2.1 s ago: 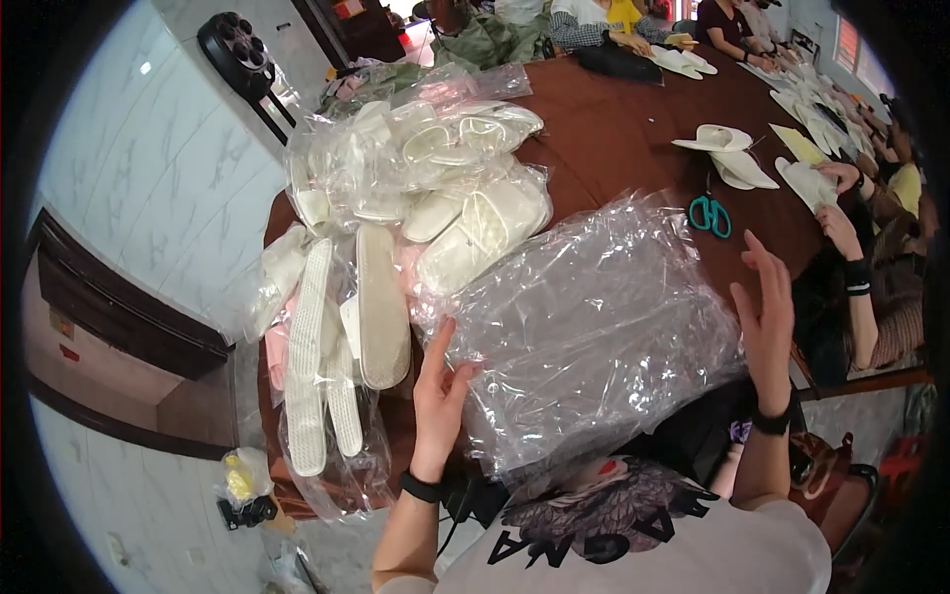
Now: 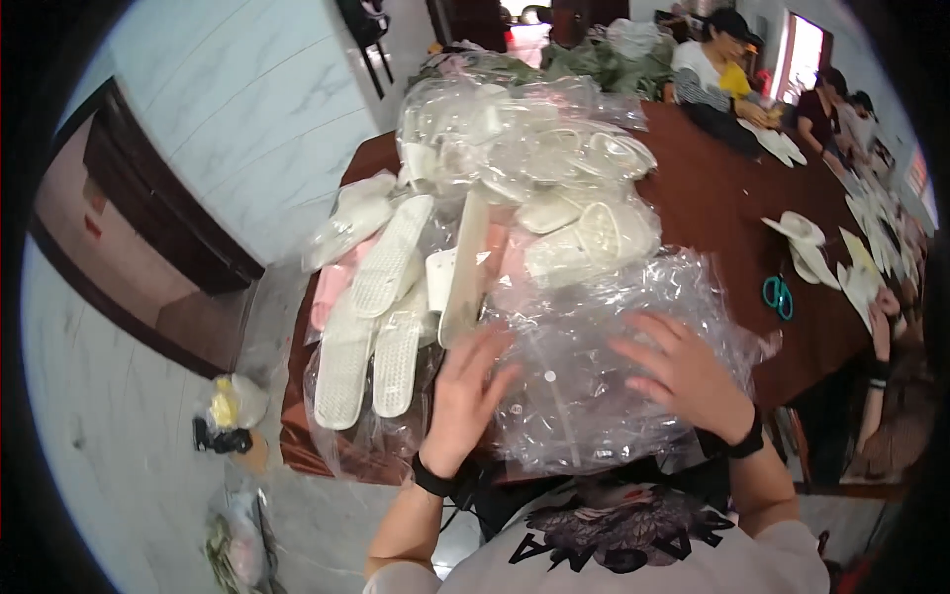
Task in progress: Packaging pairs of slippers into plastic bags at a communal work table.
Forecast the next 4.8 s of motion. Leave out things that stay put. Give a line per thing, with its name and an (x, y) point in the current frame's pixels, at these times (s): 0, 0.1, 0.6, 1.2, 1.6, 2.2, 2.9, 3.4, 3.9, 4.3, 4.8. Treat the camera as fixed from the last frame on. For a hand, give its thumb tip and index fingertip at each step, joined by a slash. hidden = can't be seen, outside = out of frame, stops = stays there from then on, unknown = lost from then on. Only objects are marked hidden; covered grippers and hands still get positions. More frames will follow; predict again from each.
pair of white slippers: (463, 267) (463, 267) (408, 252) (606, 328) (655, 358) (614, 351) (668, 323) (801, 197) (780, 153) stops
clear plastic bag: (460, 279) (460, 279) (393, 258) (589, 331) (643, 329) (611, 347) (622, 341) (611, 326) (602, 352) stops
left hand: (517, 380)/(515, 335) (460, 334)/(440, 292) (327, 257)/(335, 261) (418, 327)/(438, 283) (497, 342)/(505, 325) (506, 343)/(493, 315) (491, 349)/(486, 324) (493, 345)/(482, 323) (506, 379)/(485, 329) (541, 400)/(542, 338) (525, 382)/(510, 319)
right hand: (634, 383)/(619, 339) (634, 399)/(620, 361) (620, 385)/(609, 352) (682, 312)/(702, 260) (748, 304)/(770, 274) (719, 321)/(706, 298) (774, 256)/(768, 262) (842, 238)/(832, 230) (678, 376)/(671, 329) (652, 404)/(644, 358) (634, 451)/(620, 399)

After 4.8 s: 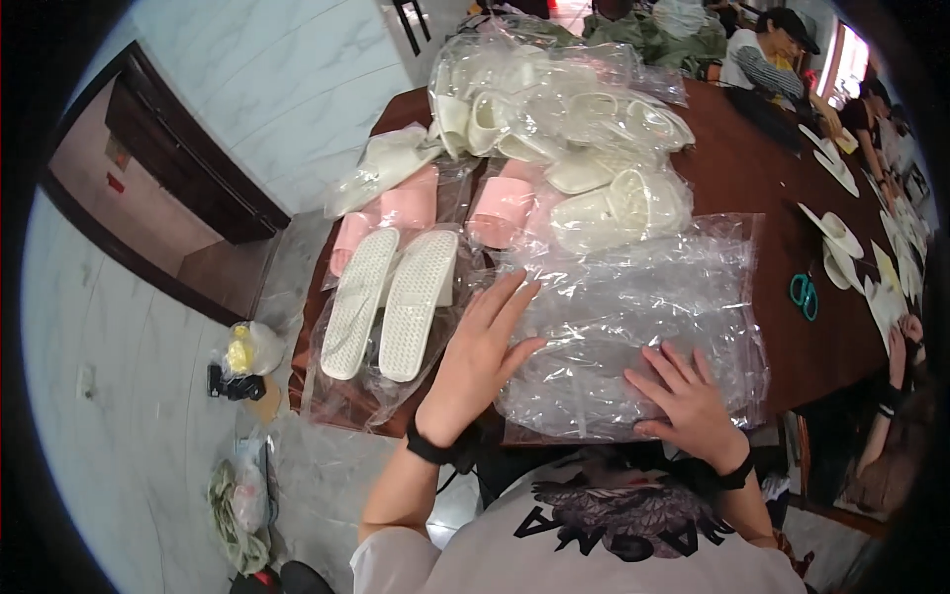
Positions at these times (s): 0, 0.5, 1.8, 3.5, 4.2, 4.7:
pair of white slippers: (389, 304) (362, 266) (598, 325) (730, 300) (744, 302) (847, 208)
clear plastic bag: (386, 324) (356, 295) (638, 324) (640, 324) (638, 313) (652, 322)
left hand: (539, 347)/(530, 280) (367, 290)/(348, 268) (524, 322)/(518, 287) (525, 329)/(528, 295) (521, 331)/(523, 297) (515, 330)/(517, 295)
right hand: (641, 434)/(634, 377) (637, 430)/(631, 375) (654, 435)/(659, 400) (828, 281)/(821, 293) (845, 262)/(841, 272) (881, 265)/(866, 254)

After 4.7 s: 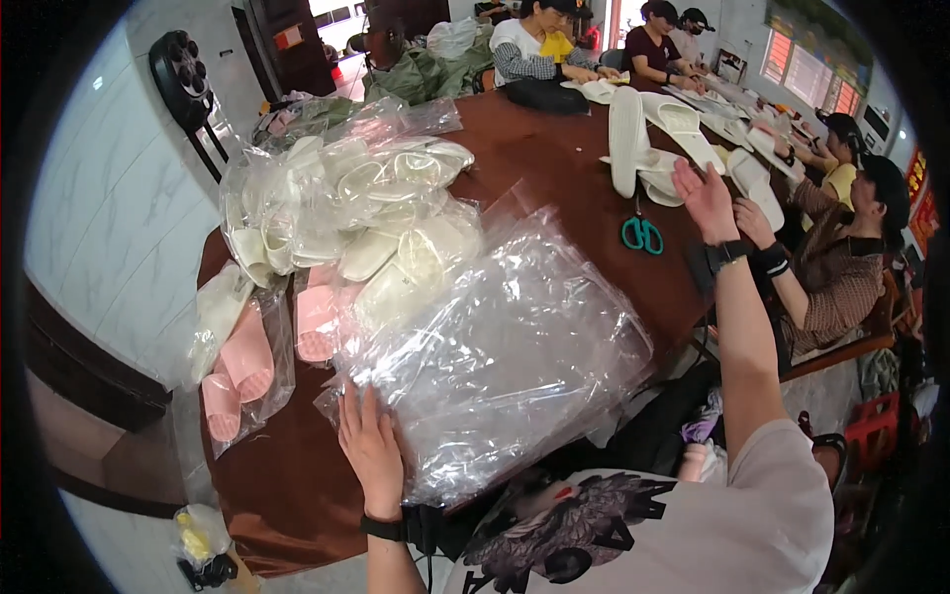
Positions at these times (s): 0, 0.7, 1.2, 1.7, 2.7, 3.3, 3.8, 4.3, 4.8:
pair of white slippers: (653, 134) (747, 158) stops
clear plastic bag: (497, 349) (476, 364) (476, 364) (476, 364) hidden hidden hidden hidden hidden
pair of white slippers: (324, 200) (324, 200) (324, 200) (327, 170) (499, 401) stops
clear plastic bag: (324, 200) (324, 200) (324, 200) (305, 169) (490, 376) (496, 381) (491, 387) (503, 381) (493, 387)
left hand: (384, 418)/(369, 388) (368, 417)/(359, 391) (415, 207)/(419, 179) (215, 148)/(219, 141) (418, 458)/(398, 435) (404, 447)/(400, 440) (396, 446)/(391, 441) unknown
right hand: (709, 162)/(690, 162) (543, 375)/(511, 337) (540, 369)/(510, 325) (545, 361)/(519, 324) (574, 284)/(576, 285) (500, 270)/(496, 278) (507, 332)/(498, 320) (511, 330)/(513, 311) (511, 333)/(516, 317)

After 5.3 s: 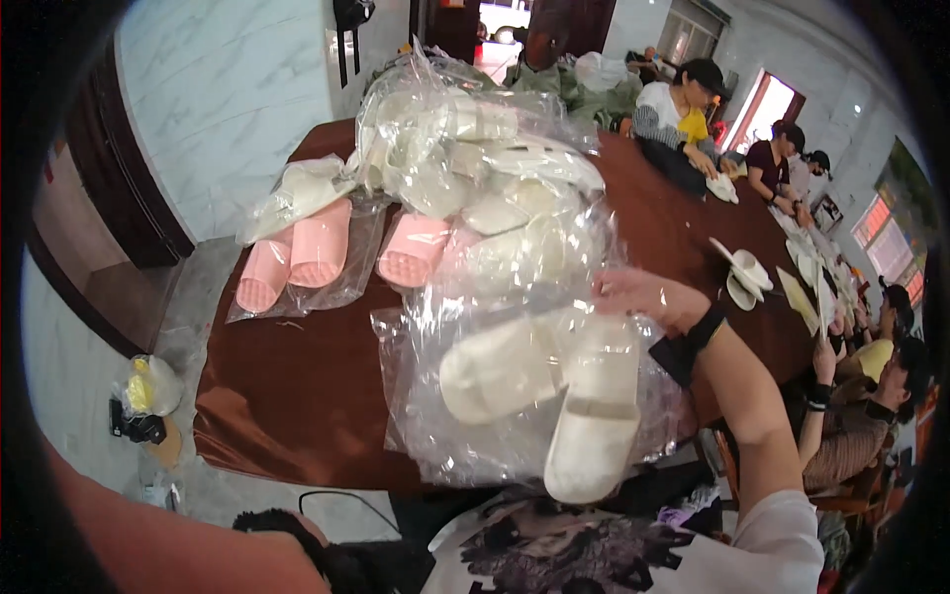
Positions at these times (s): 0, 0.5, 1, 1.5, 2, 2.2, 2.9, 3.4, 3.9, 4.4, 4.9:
pair of white slippers: (549, 389) (569, 310) (603, 344) (603, 347) (591, 347) (586, 329) (623, 351) (701, 323) (749, 190) stops
clear plastic bag: (542, 371) (586, 308) (594, 350) (593, 354) (579, 355) (568, 344) (548, 366) (530, 347) (520, 333) (529, 359) (552, 360)
right hand: (599, 310)/(598, 304) (666, 297)/(658, 293) (661, 350)/(654, 308) (656, 356)/(650, 317) (651, 362)/(644, 320) (653, 345)/(646, 307) (672, 338)/(657, 309) (746, 287)/(728, 273) (719, 268)/(706, 258) (654, 346)/(658, 327) (667, 305)/(664, 291)

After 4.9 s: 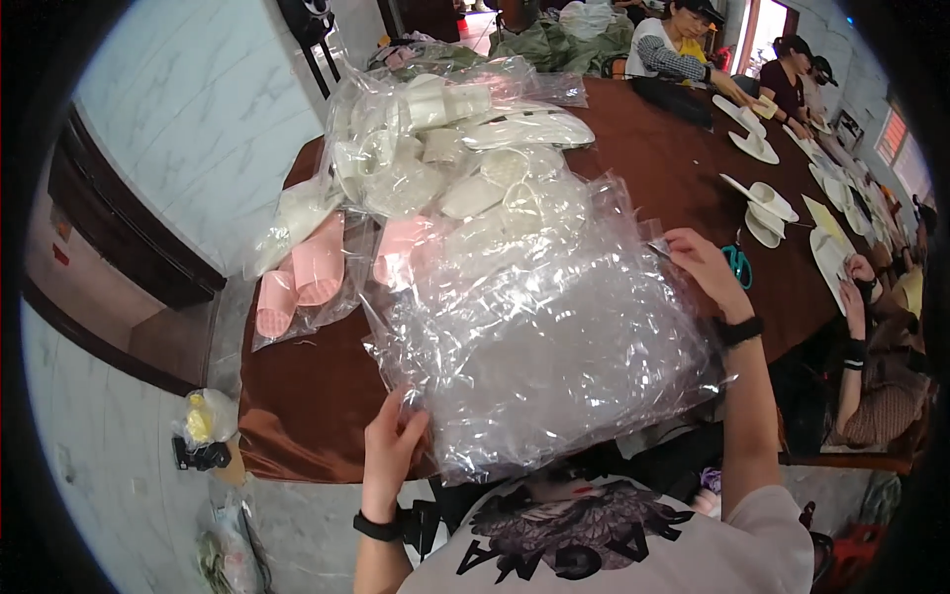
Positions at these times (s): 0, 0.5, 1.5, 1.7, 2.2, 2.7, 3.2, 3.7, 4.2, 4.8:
clear plastic bag: (549, 334) (566, 347) (566, 347) (566, 347) (566, 347) hidden hidden hidden hidden hidden
pair of white slippers: (512, 200) (512, 200) (512, 200) (515, 197) (510, 100) (514, 342) (521, 348) (522, 357) (613, 318) (732, 160)
clear plastic bag: (512, 200) (512, 200) (512, 200) (514, 197) (507, 88) (497, 335) (520, 340) (525, 348) (550, 342) (547, 340)
left hand: (422, 414)/(415, 386) (444, 362)/(445, 295) (502, 204)/(494, 177) (497, 190)/(482, 173) (432, 74)/(438, 84) (399, 297)/(395, 273) (440, 385)/(412, 344) (457, 387)/(427, 346) (450, 386)/(439, 351) unknown
right hand: (673, 256)/(668, 241) (708, 334)/(691, 246) (534, 315)/(527, 287) (510, 315)/(506, 287) (551, 253)/(528, 265) (578, 248)/(564, 239) (592, 253)/(592, 241) (591, 262)/(594, 265) (724, 240)/(721, 227) (812, 175)/(805, 164)

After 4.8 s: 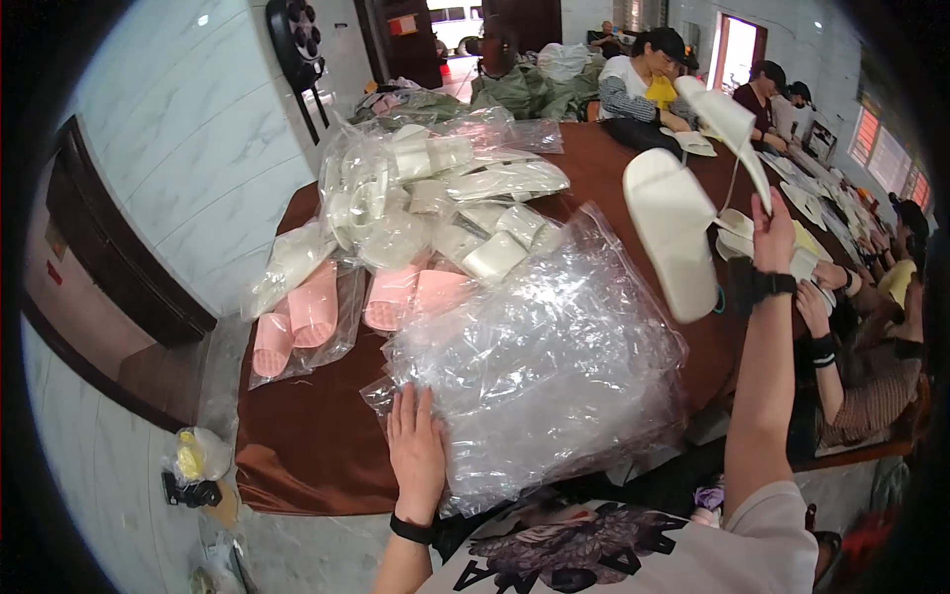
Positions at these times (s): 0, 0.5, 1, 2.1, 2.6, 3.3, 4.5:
pair of white slippers: (698, 193) (665, 205) stops
pair of white slippers: (383, 230) (383, 230) (383, 230) (453, 294) (498, 412) (498, 412) (599, 301)
clear plastic bag: (378, 223) (378, 223) (378, 223) (437, 269) (513, 405) (529, 409) (583, 333)
right hand: (776, 196)/(769, 186) (645, 302)/(642, 261) (593, 396)/(585, 355) (600, 401)/(592, 362) (613, 403)/(599, 361) (605, 307)/(595, 309) (686, 259)/(677, 257)

